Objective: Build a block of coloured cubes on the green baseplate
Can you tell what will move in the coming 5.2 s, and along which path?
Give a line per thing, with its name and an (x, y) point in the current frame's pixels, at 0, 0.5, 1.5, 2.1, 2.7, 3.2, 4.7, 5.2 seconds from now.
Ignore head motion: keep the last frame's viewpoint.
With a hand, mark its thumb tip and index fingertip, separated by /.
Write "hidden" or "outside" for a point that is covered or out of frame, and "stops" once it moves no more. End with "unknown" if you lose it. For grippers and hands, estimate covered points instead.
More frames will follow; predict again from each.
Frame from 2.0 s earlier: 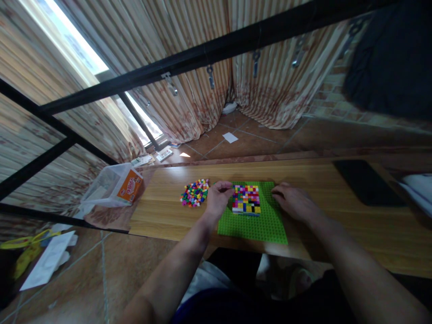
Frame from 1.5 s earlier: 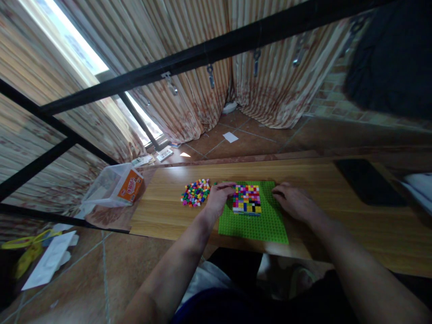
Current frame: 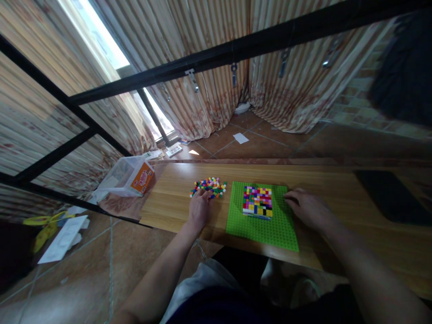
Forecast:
purple cube: hidden hidden (211, 191) (239, 191) (244, 192) (248, 191) stops
left hand: (211, 199)/(214, 196) (208, 193)/(211, 194) (212, 196)/(216, 194) (236, 196)/(241, 193) (243, 193)/(246, 195) (247, 194)/(248, 192) (247, 188)/(248, 187) (223, 187)/(224, 187)

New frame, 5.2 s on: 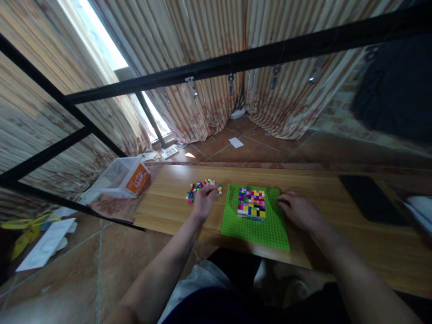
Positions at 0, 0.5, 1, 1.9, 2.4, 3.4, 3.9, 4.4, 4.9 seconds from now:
left hand: (219, 189)/(220, 189) (204, 199)/(211, 194) (208, 198)/(212, 196) (234, 197)/(239, 198) (239, 196)/(240, 199) (241, 195)/(240, 197) (224, 199)/(223, 201) (195, 210)/(190, 197) (206, 209)/(196, 185)
right hand: (280, 202)/(276, 204) (280, 201)/(277, 203) (280, 202)/(276, 203) (280, 202)/(276, 204) (279, 202)/(276, 204) (280, 202)/(276, 204) (280, 202)/(276, 203) (293, 200)/(290, 198) (202, 194)/(199, 190)

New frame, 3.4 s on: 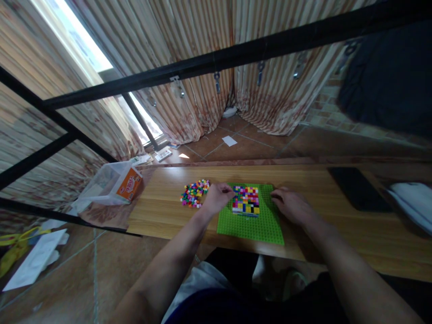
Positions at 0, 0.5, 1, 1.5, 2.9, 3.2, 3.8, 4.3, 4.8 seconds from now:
purple cube: hidden hidden hidden hidden hidden (192, 198) (203, 217) (228, 206) (242, 191)
left hand: (235, 193)/(234, 196) (218, 199)/(217, 201) (189, 212)/(184, 199) (201, 210)/(190, 187) (192, 203)/(188, 188) (190, 203)/(193, 199) (204, 222)/(209, 223) (204, 213)/(206, 213) (197, 212)/(200, 210)
right hand: (274, 198)/(270, 200) (274, 198)/(270, 199) (285, 195)/(283, 194) (196, 195)/(193, 191) (202, 198)/(202, 197) (195, 205)/(194, 203) (204, 216)/(200, 217) (230, 208)/(225, 206) (243, 193)/(239, 192)

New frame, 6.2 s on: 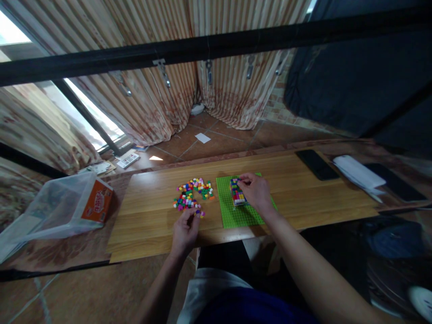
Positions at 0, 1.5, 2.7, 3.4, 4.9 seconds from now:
purple cube: hidden (201, 215) (242, 187) (239, 184) hidden
right hand: (239, 182)/(237, 180) (203, 215)/(199, 216) (244, 187)/(241, 188) (241, 185)/(237, 184) (200, 213)/(195, 213)

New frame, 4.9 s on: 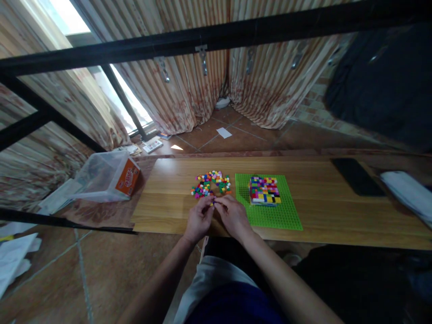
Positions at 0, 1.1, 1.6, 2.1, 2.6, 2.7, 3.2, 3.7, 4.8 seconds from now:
violet cube: (213, 202) (266, 182) (262, 182) (262, 181) (261, 181) (262, 181) hidden hidden hidden
pink cube: (217, 204) (217, 204) (217, 204) (217, 204) (217, 204) (217, 204) (217, 204) (217, 206) (265, 185)
right hand: (216, 203)/(211, 202) (269, 184)/(264, 186) (263, 181)/(261, 184) (264, 180)/(261, 185) (263, 180)/(261, 186) (265, 181)/(262, 186) (224, 210)/(220, 205) (219, 205)/(214, 207) (267, 184)/(263, 187)

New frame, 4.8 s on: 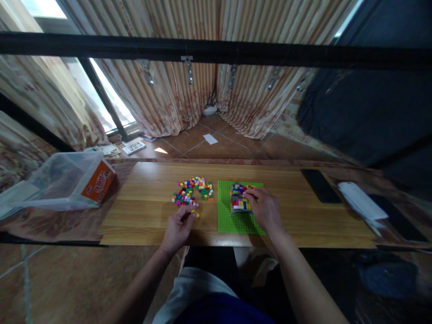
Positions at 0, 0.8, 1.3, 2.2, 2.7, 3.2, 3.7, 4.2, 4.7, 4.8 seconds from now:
yellow cube: (198, 215) (198, 215) (198, 215) (197, 214) (251, 195) (249, 190) (247, 186) (244, 187) hidden hidden
right hand: (247, 192)/(243, 195) (245, 191)/(243, 188) (243, 191)/(245, 184) (200, 214)/(196, 215) (253, 196)/(248, 195) (250, 190)/(247, 190) (249, 184)/(246, 183) (243, 186)/(241, 185) (236, 189)/(231, 188) (219, 198)/(213, 199)

